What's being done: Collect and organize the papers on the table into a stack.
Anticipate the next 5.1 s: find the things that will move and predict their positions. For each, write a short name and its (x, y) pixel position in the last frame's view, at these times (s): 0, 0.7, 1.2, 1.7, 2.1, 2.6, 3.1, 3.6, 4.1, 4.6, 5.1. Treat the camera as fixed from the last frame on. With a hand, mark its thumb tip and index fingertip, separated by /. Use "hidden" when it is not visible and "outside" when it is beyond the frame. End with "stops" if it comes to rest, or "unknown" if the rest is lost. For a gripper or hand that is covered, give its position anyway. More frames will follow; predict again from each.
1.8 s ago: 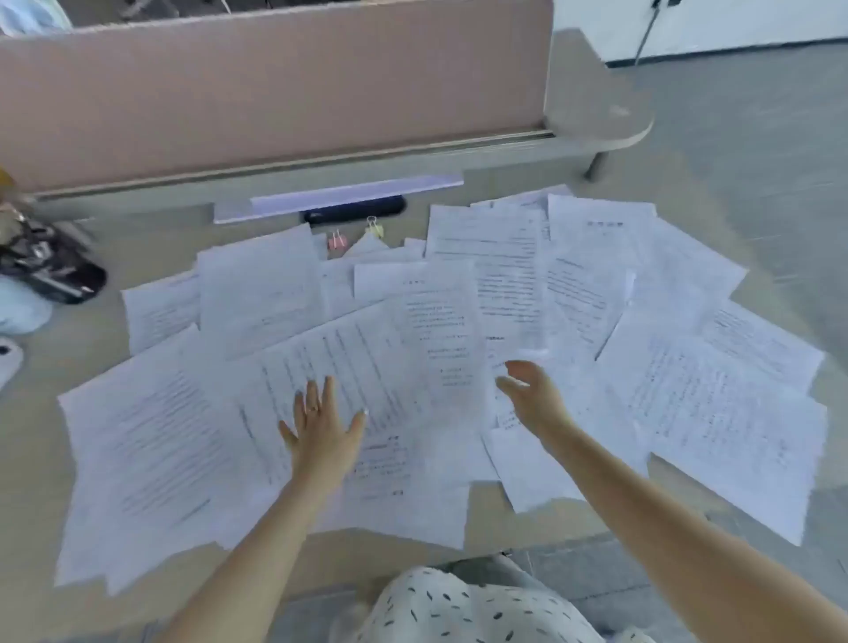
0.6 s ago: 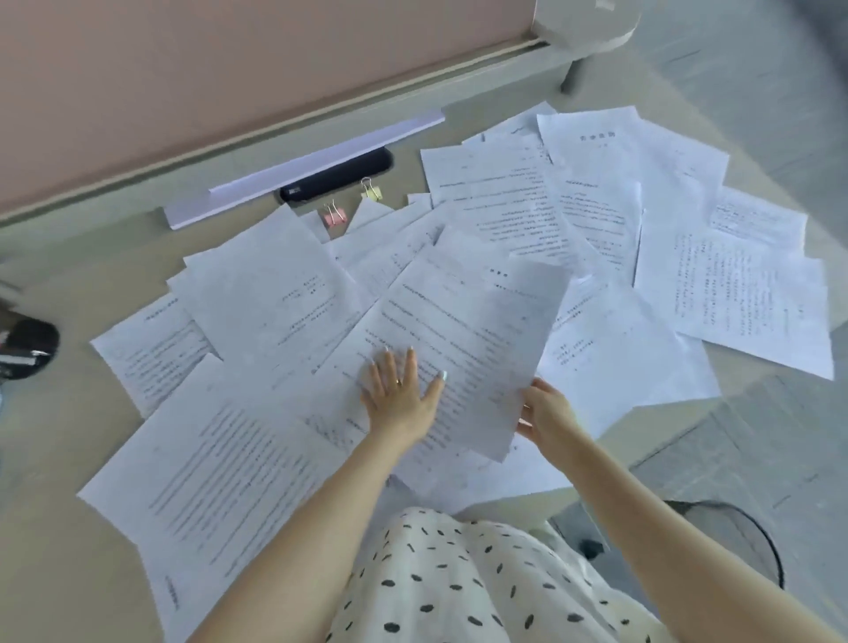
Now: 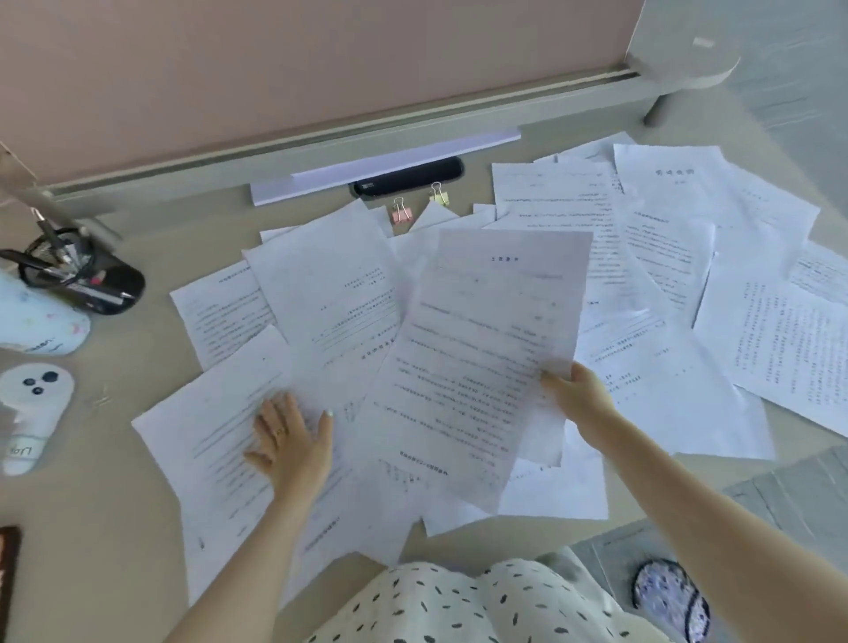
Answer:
stack of printed white papers: (477, 365) (400, 393) (432, 433) (425, 423) (424, 407) (427, 352) (416, 341) (422, 355) (422, 374) (455, 370) (463, 490)
left hand: (323, 409)/(281, 394) (346, 418)/(293, 389) (295, 475)/(243, 452) (403, 378)/(364, 351) (320, 397)/(279, 377) (352, 420)/(319, 379) (304, 398)/(266, 368) (282, 334)/(256, 308) (299, 316)/(272, 289) (414, 496)/(380, 439) (402, 486)/(377, 428)
right hand: (538, 374)/(533, 369) (426, 343)/(414, 337) (472, 384)/(459, 367) (444, 359)/(441, 363) (464, 369)/(457, 365) (448, 315)/(446, 300) (430, 292)/(418, 283) (439, 292)/(434, 296) (413, 306)/(406, 302) (439, 316)/(430, 302) (426, 410)/(403, 388)

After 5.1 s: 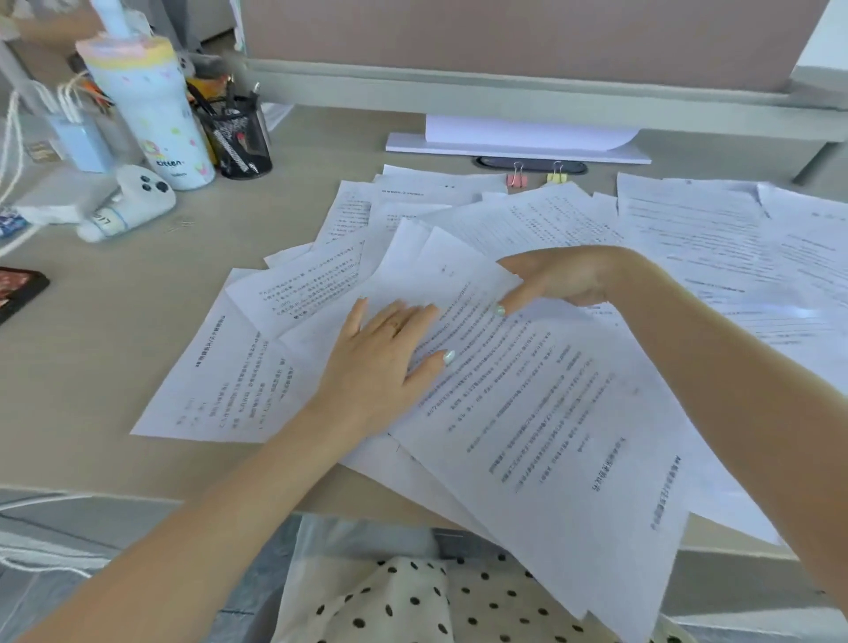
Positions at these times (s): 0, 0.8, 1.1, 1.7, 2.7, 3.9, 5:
stack of printed white papers: (523, 404) outside (505, 121) (414, 224) (223, 334) (201, 331) (201, 331)
bundle of printed papers and lined forms: hidden hidden hidden hidden (526, 249) (587, 377) (450, 303)
left hand: (448, 352)/(436, 302) outside (421, 102)/(430, 91) (326, 227)/(338, 213) (159, 317)/(154, 263) (545, 326)/(519, 279) (410, 268)/(360, 241)
right hand: (496, 315)/(474, 295) (648, 14)/outside (602, 115)/(595, 96) (484, 228)/(491, 158) (335, 299)/(333, 281) (656, 307)/(672, 290) (511, 246)/(522, 252)

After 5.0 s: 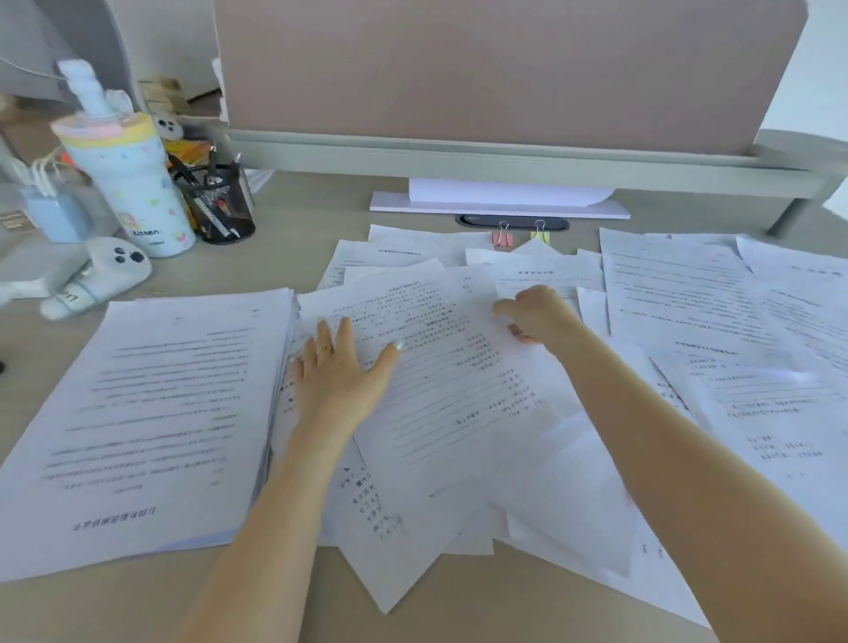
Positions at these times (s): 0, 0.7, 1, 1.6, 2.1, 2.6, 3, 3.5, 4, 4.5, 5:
stack of printed white papers: (159, 418) (144, 419) (120, 447) (69, 482) (103, 441) (103, 441) (118, 426) (82, 450) stops
bundle of printed papers and lined forms: (437, 378) (422, 391) (430, 403) (485, 399) (485, 399) (485, 399) (485, 399) (485, 399) (498, 391) (483, 397) (484, 396)
left hand: (394, 341)/(343, 312) (302, 363)/(292, 332) (269, 384)/(259, 353) (290, 408)/(261, 386) (348, 355)/(317, 324) (316, 303)/(298, 286) (277, 345)/(270, 329) (346, 383)/(291, 356) (366, 307)/(322, 295) (333, 334)/(343, 344) (408, 327)/(417, 329)
right hand: (498, 313)/(510, 320) (401, 339)/(419, 267) (352, 414)/(362, 356) (404, 409)/(410, 354) (479, 357)/(505, 320) (495, 352)/(515, 319) (492, 354)/(508, 324) (499, 346)/(530, 319) (518, 351)/(536, 316) stops

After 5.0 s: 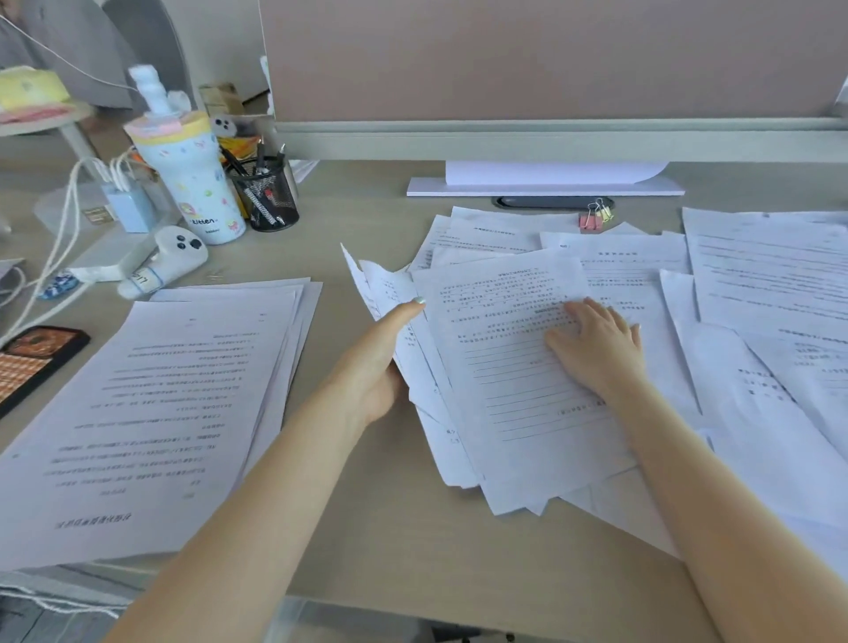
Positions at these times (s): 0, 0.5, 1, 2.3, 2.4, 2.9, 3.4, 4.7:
bundle of printed papers and lined forms: (510, 371) (501, 369) (394, 330) (466, 380) (459, 384) (469, 365) (479, 376) (490, 317)
left hand: (436, 303)/(446, 306) (428, 340)/(430, 323) (317, 316)/(314, 294) (371, 352)/(382, 344) (378, 341)/(387, 338) (350, 292)/(368, 296) (359, 327)/(374, 308) (340, 275)/(355, 277)
right hand: (552, 329)/(565, 298) (537, 318)/(541, 289) (537, 323)/(555, 305) (597, 335)/(576, 334) (570, 311)/(550, 322) (544, 318)/(538, 299) (565, 298)/(573, 271) (563, 306)/(611, 261)

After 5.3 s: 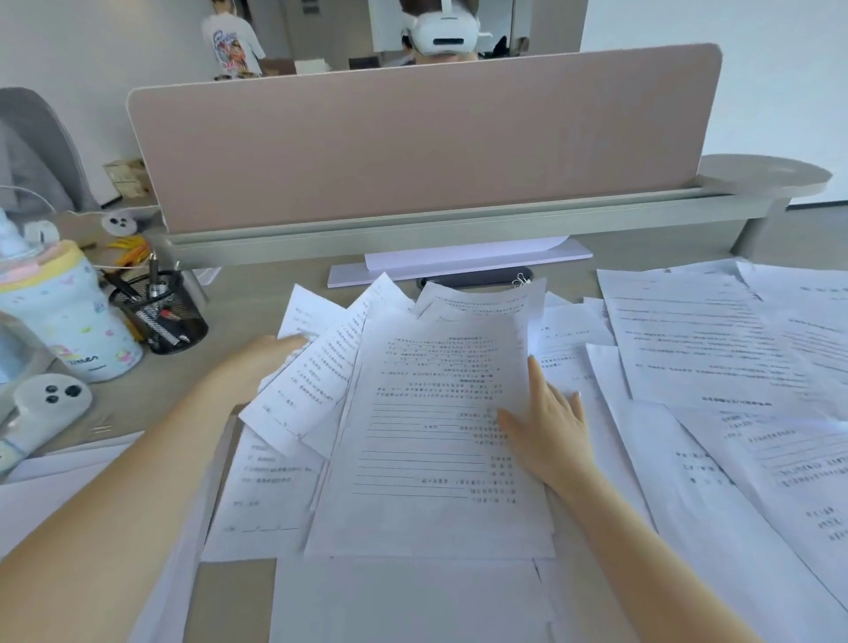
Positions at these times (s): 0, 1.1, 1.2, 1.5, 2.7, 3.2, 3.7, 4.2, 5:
bundle of printed papers and lined forms: (437, 424) (425, 496) (423, 498) (424, 487) (364, 245) (371, 327) (347, 292) (360, 274) (387, 364)
left hand: (310, 338)/(310, 348) (306, 427)/(307, 425) (302, 420)/(308, 421) (351, 416)/(342, 410) (262, 339)/(241, 293) (250, 314)/(236, 311) (179, 274)/(181, 285) (251, 287)/(227, 259) (168, 157)/(177, 168)
right hand: (504, 404)/(538, 348) (493, 422)/(508, 377) (492, 422)/(506, 378) (477, 421)/(496, 379) (449, 264)/(452, 215) (441, 264)/(441, 214) (436, 334)/(432, 326) (415, 330)/(410, 320) (433, 335)/(439, 350)

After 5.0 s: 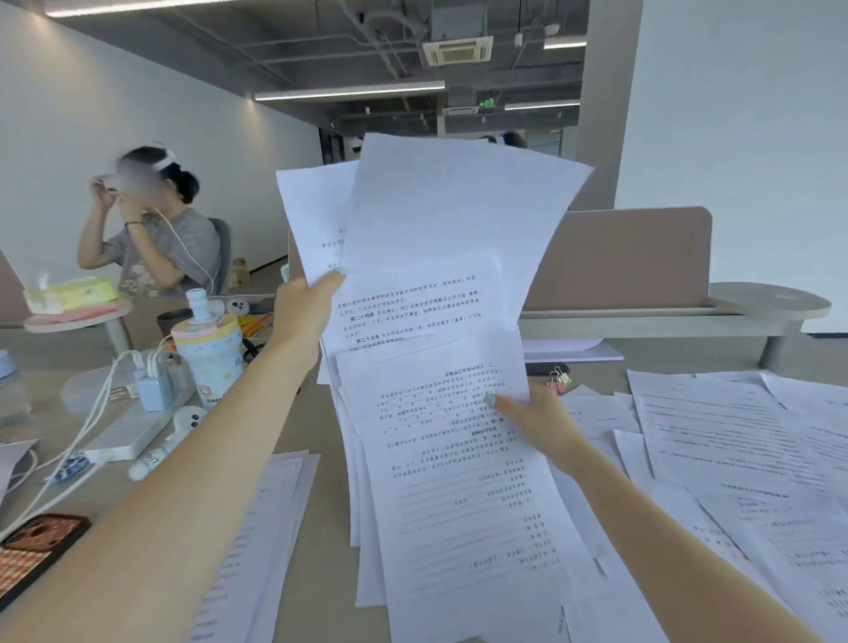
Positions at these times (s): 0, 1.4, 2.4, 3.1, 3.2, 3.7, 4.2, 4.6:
bundle of printed papers and lined forms: (450, 411) (525, 536) (435, 288) (406, 360) (404, 362) (377, 404) (183, 574) (193, 583)
left hand: (341, 270)/(345, 276) (264, 417)/(277, 416) (366, 291)/(349, 273) (321, 334)/(328, 326) (328, 368)/(335, 365) (320, 441)/(329, 435) (109, 562)/(100, 556) (85, 596)/(98, 558)
right hand: (484, 396)/(487, 410) (544, 467)/(538, 463) (499, 287)/(498, 285) (460, 321)/(446, 330) (453, 358)/(444, 365) (416, 417)/(415, 413) (256, 539)/(260, 496) (269, 567)/(281, 521)

